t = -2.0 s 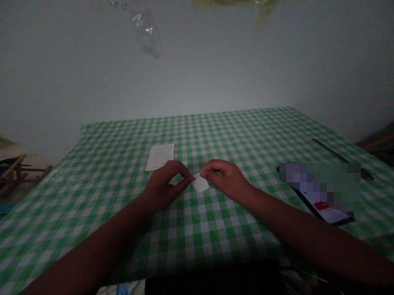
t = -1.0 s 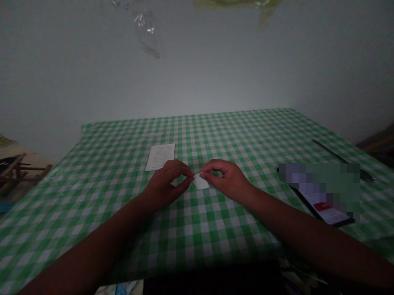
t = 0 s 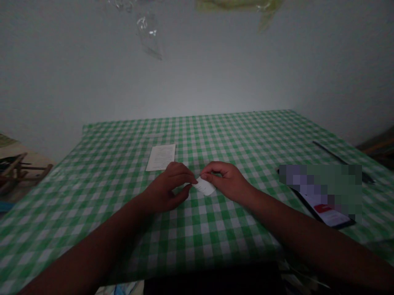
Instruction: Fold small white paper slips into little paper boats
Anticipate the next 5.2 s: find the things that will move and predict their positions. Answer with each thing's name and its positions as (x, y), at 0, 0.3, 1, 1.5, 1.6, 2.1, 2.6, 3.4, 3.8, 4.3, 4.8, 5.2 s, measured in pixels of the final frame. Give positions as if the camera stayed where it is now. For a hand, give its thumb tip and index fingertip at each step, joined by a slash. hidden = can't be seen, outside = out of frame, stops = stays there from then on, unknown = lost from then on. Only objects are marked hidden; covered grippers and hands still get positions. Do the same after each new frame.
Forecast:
small folded white paper slip: (204, 187) (207, 188) (202, 181) (202, 182) (202, 185) (202, 186) (200, 181) (196, 173) (197, 178) (200, 179) (195, 169) (200, 177)
left hand: (189, 187)/(199, 185) (191, 191)/(201, 190) (193, 182)/(197, 180) (196, 184)/(197, 181) (195, 183)/(196, 181) (195, 184)/(196, 182) (195, 183)/(196, 182) (184, 173)/(184, 174) (194, 182)/(196, 181) (198, 183)/(200, 182) (185, 172)/(185, 174) (194, 181)/(197, 180)
right hand: (202, 175)/(201, 178) (201, 176)/(200, 180) (199, 185)/(198, 180) (201, 181)/(199, 183) (201, 181)/(200, 183) (200, 181)/(199, 183) (200, 182)/(200, 183) (207, 172)/(207, 174) (201, 181)/(198, 181) (206, 181)/(203, 180) (217, 164)/(216, 164) (206, 178)/(204, 179)

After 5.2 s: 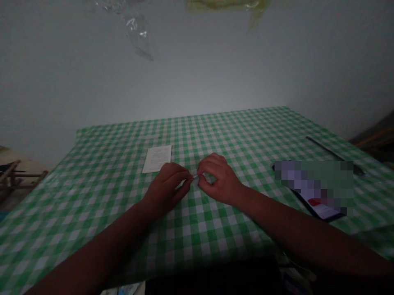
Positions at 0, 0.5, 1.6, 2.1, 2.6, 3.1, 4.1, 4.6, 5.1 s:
left hand: (190, 181)/(193, 180) (185, 175)/(187, 175) (182, 171)/(182, 174) (190, 180)/(191, 179) (185, 176)/(187, 177) (187, 175)/(187, 177) (186, 181)/(189, 179) (193, 191)/(190, 186) (193, 190)/(191, 187)
right hand: (202, 177)/(200, 179) (208, 169)/(203, 166) (211, 164)/(209, 165) (198, 176)/(197, 178) (201, 171)/(201, 174) (200, 173)/(200, 175) (204, 172)/(199, 169) (200, 184)/(199, 185) (203, 187)/(199, 185)

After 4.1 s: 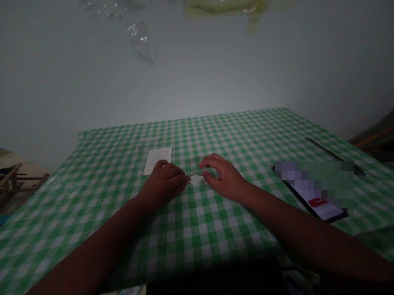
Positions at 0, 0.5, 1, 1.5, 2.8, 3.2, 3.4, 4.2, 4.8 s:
left hand: (186, 183)/(189, 181) (194, 193)/(191, 188) (193, 192)/(192, 189) (190, 184)/(190, 188) (187, 185)/(195, 183) (188, 189)/(194, 186) (189, 191)/(195, 189) (192, 192)/(195, 191) (195, 193)/(194, 187)
right hand: (204, 173)/(200, 171) (200, 185)/(199, 186) (203, 188)/(199, 186) (202, 192)/(203, 186) (206, 183)/(204, 185) (205, 189)/(201, 188) (206, 189)/(198, 188) (202, 188)/(199, 189) (198, 184)/(198, 185)

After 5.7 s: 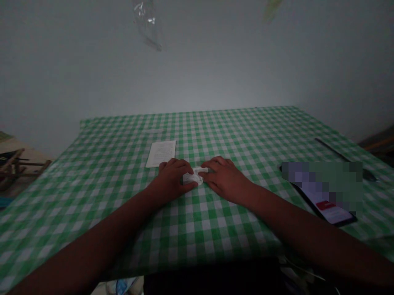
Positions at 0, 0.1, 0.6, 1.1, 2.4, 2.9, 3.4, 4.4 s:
right hand: (206, 181)/(199, 176) (206, 179)/(199, 174) (203, 181)/(200, 180) (203, 184)/(194, 179) (201, 195)/(199, 177) (197, 195)/(199, 176) (198, 195)/(197, 178) (207, 197)/(196, 179)

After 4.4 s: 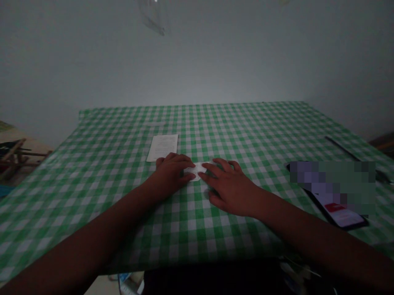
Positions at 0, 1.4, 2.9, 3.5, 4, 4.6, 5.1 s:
right hand: (210, 194)/(199, 175) (208, 184)/(198, 170) (208, 184)/(197, 169) (206, 190)/(196, 178) (206, 190)/(198, 178) (207, 185)/(199, 173) (208, 186)/(199, 175)

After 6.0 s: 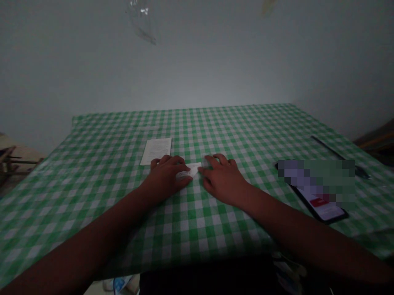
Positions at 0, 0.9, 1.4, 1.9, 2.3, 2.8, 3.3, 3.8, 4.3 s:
left hand: (190, 179)/(190, 172) (189, 181)/(190, 173) (188, 180)/(189, 172) (188, 180)/(191, 171) (188, 180)/(192, 172) (188, 181)/(191, 171) (188, 181)/(192, 171) (186, 185)/(191, 172) (184, 184)/(192, 172)
right hand: (204, 180)/(199, 170) (200, 183)/(193, 173) (201, 184)/(192, 173) (202, 181)/(198, 168) (203, 178)/(199, 168) (200, 185)/(195, 182) (205, 173)/(204, 164) (206, 174)/(201, 164) (202, 182)/(191, 175)

